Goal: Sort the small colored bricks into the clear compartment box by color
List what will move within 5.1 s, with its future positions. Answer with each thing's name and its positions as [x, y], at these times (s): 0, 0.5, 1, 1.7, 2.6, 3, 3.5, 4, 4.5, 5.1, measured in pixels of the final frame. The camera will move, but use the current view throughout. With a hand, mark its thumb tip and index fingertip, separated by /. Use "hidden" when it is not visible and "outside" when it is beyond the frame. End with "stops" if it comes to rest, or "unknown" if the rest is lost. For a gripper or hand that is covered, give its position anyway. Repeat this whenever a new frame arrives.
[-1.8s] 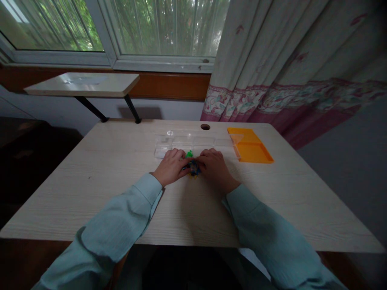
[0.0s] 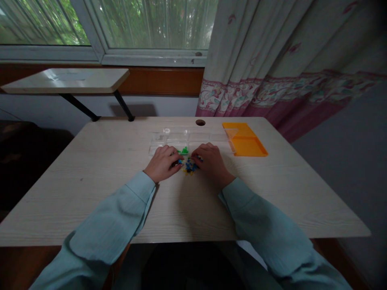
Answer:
left hand: [182, 166]/[183, 160] [179, 162]/[181, 160] [181, 160]/[180, 160] [184, 161]/[181, 161] [167, 144]/[166, 144] [168, 144]/[168, 146] [170, 146]/[168, 148] [168, 145]/[169, 146] [181, 156]/[182, 154] [175, 154]/[180, 153]
right hand: [193, 157]/[193, 157] [193, 157]/[192, 157] [193, 156]/[193, 156] [193, 156]/[192, 156] [191, 148]/[191, 148] [186, 147]/[186, 147] [185, 148]/[186, 150] [198, 146]/[197, 148] [192, 158]/[192, 159] [194, 157]/[193, 158]

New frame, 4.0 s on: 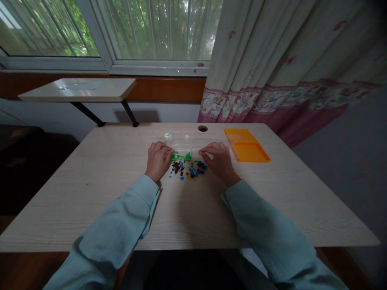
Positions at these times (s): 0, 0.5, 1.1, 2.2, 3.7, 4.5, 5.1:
pile of small colored bricks: [188, 169] [188, 169] [193, 171] [199, 170] [200, 170] [201, 170] [195, 170]
left hand: [172, 151]/[173, 151] [184, 161]/[185, 159] [178, 160]/[184, 158] [192, 168]/[194, 165] [193, 166]/[195, 165] [196, 165]/[195, 166] [189, 162]/[190, 159]
right hand: [201, 152]/[201, 153] [195, 163]/[195, 164] [198, 162]/[196, 163] [202, 163]/[201, 164] [202, 163]/[200, 165] [203, 159]/[202, 160] [200, 154]/[199, 155]

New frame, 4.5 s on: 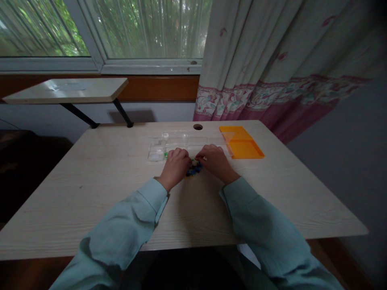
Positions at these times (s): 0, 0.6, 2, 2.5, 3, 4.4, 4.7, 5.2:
left hand: [191, 163]/[191, 165] [185, 161]/[185, 158] [186, 157]/[184, 156] [171, 152]/[168, 153] [170, 152]/[167, 153] [163, 163]/[169, 162] [173, 166]/[177, 162] [190, 166]/[189, 162]
right hand: [199, 157]/[198, 159] [195, 152]/[194, 153] [192, 154]/[192, 155] [189, 154]/[188, 155] [188, 154]/[188, 155] [198, 160]/[195, 160] stops

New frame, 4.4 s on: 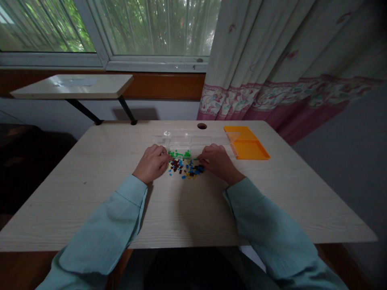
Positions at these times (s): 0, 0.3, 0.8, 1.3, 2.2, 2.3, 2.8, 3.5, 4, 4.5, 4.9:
pile of small colored bricks: [186, 168] [186, 168] [195, 171] [197, 169] [196, 169] [196, 169] [195, 170] [195, 169] [186, 168] stops
left hand: [167, 161]/[172, 161] [176, 165]/[180, 161] [193, 166]/[192, 161] [189, 166]/[190, 164] [191, 165]/[191, 163] [191, 165]/[191, 163] [186, 163]/[189, 162] [191, 165]/[190, 164] [185, 157]/[184, 157] [172, 148]/[170, 150] [172, 148]/[170, 150]
right hand: [201, 160]/[198, 160] [200, 161]/[196, 161] [200, 160]/[197, 161] [200, 160]/[198, 161] [200, 160]/[198, 162] [200, 160]/[198, 162] [200, 160]/[198, 162] [199, 161]/[198, 163] [198, 161]/[197, 162] [189, 153]/[189, 153] [192, 151]/[192, 152]

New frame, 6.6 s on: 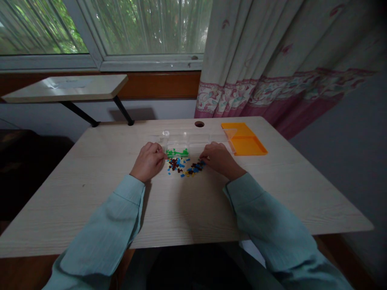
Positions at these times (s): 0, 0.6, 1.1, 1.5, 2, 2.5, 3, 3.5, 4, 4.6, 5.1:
left hand: [164, 158]/[167, 159] [165, 161]/[169, 160] [169, 162]/[172, 159] [172, 161]/[178, 159] [174, 161]/[181, 157] [175, 160]/[183, 156] [167, 157]/[172, 156] [168, 162]/[170, 162] [175, 166]/[177, 162] [177, 164]/[176, 163] [176, 160]/[174, 160]
right hand: [202, 158]/[202, 159] [201, 158]/[201, 160] [196, 158]/[195, 160] [191, 158]/[192, 161] [190, 157]/[190, 159] [188, 158]/[190, 159] [188, 158]/[189, 159] [186, 160]/[186, 162] [194, 154]/[193, 155] [188, 150]/[186, 151] [201, 160]/[198, 162]

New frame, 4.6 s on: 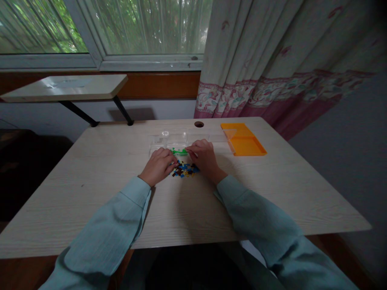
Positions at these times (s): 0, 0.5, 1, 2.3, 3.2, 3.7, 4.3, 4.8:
left hand: [177, 164]/[176, 163] [176, 161]/[174, 160] [179, 163]/[178, 162] [176, 177]/[175, 173] [176, 170]/[178, 168] [176, 165]/[178, 165] [177, 164]/[179, 164] [180, 170]/[179, 166]
right hand: [188, 150]/[186, 151] [201, 161]/[198, 162] [187, 165]/[185, 161] [192, 160]/[190, 160] [192, 160]/[191, 160] [190, 163]/[188, 164] [191, 163]/[188, 163] [188, 166]/[187, 165]

